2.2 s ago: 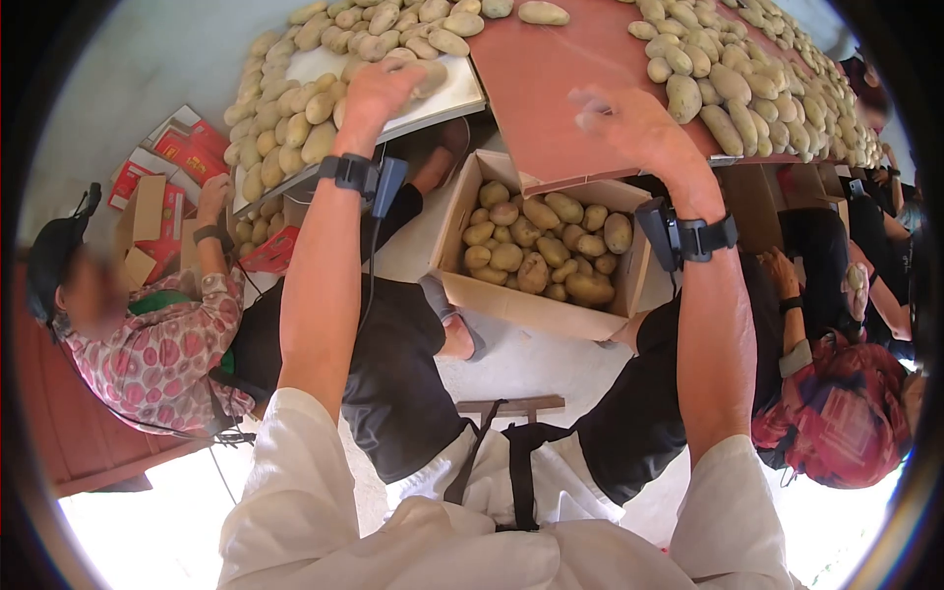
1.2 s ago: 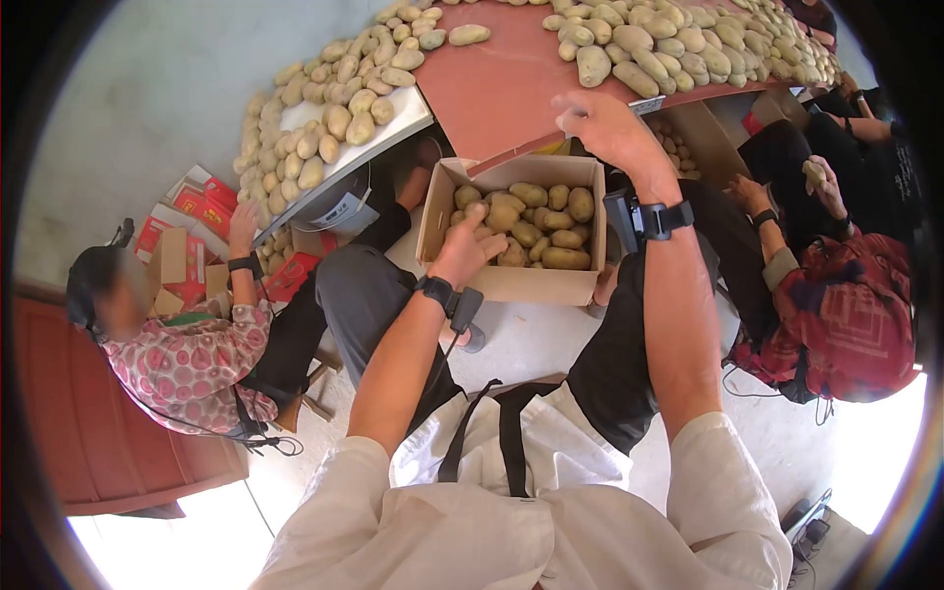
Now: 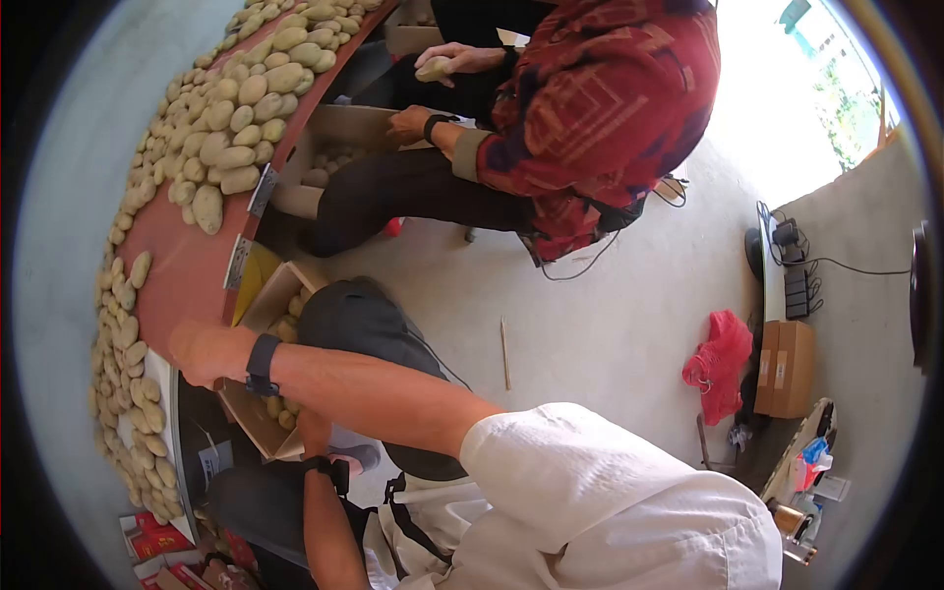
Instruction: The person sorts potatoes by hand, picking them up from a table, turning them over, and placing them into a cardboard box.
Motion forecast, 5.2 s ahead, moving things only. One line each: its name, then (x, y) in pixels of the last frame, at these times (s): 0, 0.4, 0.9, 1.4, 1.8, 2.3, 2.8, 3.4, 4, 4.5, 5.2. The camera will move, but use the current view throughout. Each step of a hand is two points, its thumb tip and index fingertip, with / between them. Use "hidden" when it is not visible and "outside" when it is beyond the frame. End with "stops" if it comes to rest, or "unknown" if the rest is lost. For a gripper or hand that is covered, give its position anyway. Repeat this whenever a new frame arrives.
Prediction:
right hand: (198, 372)/(197, 368) (197, 372)/(197, 372) (185, 388)/(179, 383) (190, 399)/(185, 395) (192, 387)/(186, 376) (197, 365)/(190, 356) (206, 376)/(203, 371) (192, 364)/(179, 347) (180, 365)/(170, 350) (133, 357)/(118, 339) (133, 364)/(118, 356)

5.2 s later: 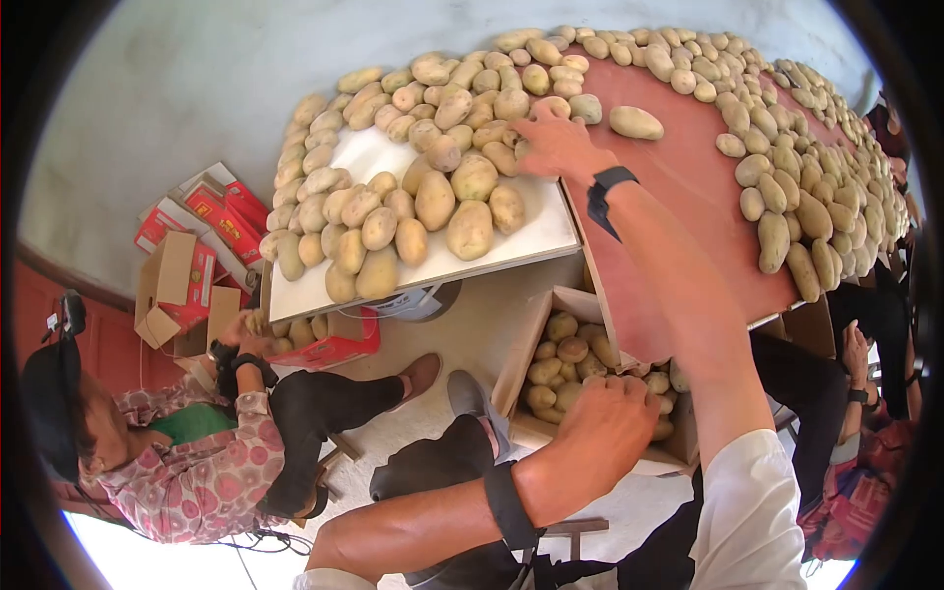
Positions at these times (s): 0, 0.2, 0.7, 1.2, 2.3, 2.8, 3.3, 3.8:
pale blemished potato: hidden hidden hidden (536, 143) (577, 128) (606, 189) (623, 234) (629, 239)
oval yellow potato: (535, 162) (535, 162) (553, 171) (569, 180) (607, 173) (633, 223) (659, 285) (658, 283)
left hand: (610, 433)/(629, 408) (618, 427)/(633, 407) (612, 421)/(625, 402) (609, 425)/(620, 398) (618, 427)/(634, 404) (611, 411)/(624, 393) (597, 377)/(603, 350) (635, 369)/(631, 334)
right hand: (527, 162)/(512, 124) (527, 173)/(513, 140) (530, 176)/(519, 142) (540, 170)/(525, 130) (585, 143)/(597, 127) (620, 214)/(624, 179) (649, 268)/(661, 233) (696, 320)/(699, 277)

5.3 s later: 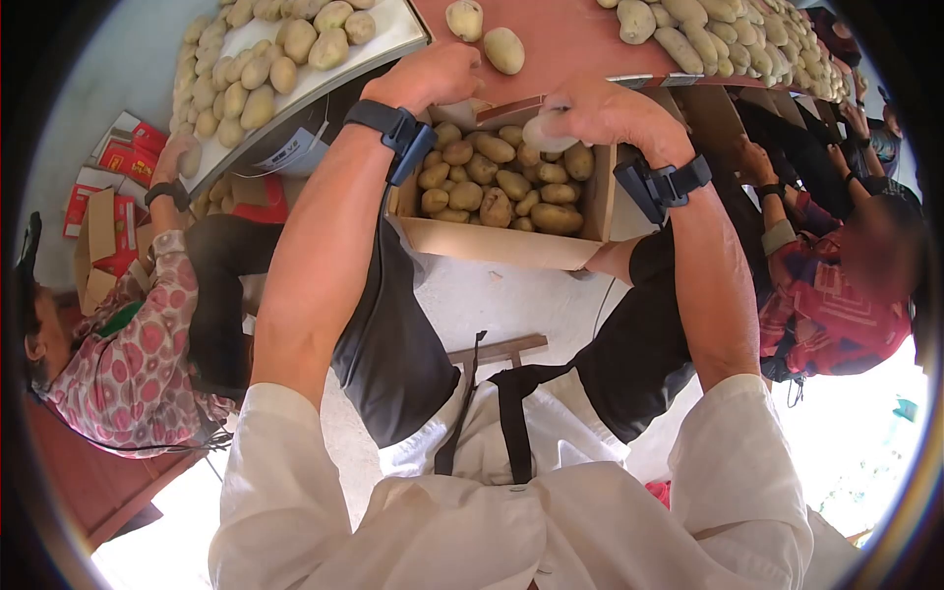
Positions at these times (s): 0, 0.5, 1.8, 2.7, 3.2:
oval yellow potato: (503, 50) (503, 50) (503, 50) (531, 58) (526, 69)
grayish tan potato: (549, 133) (558, 157) (530, 155) hidden hidden
left hand: (478, 85)/(468, 64) (473, 77)/(464, 59) (472, 80)/(459, 60) (546, 77)/(540, 49) (539, 88)/(533, 60)
right hand: (551, 125)/(556, 117) (553, 148)/(562, 135) (534, 166)/(526, 159) (602, 71)/(595, 74) (589, 56)/(579, 50)

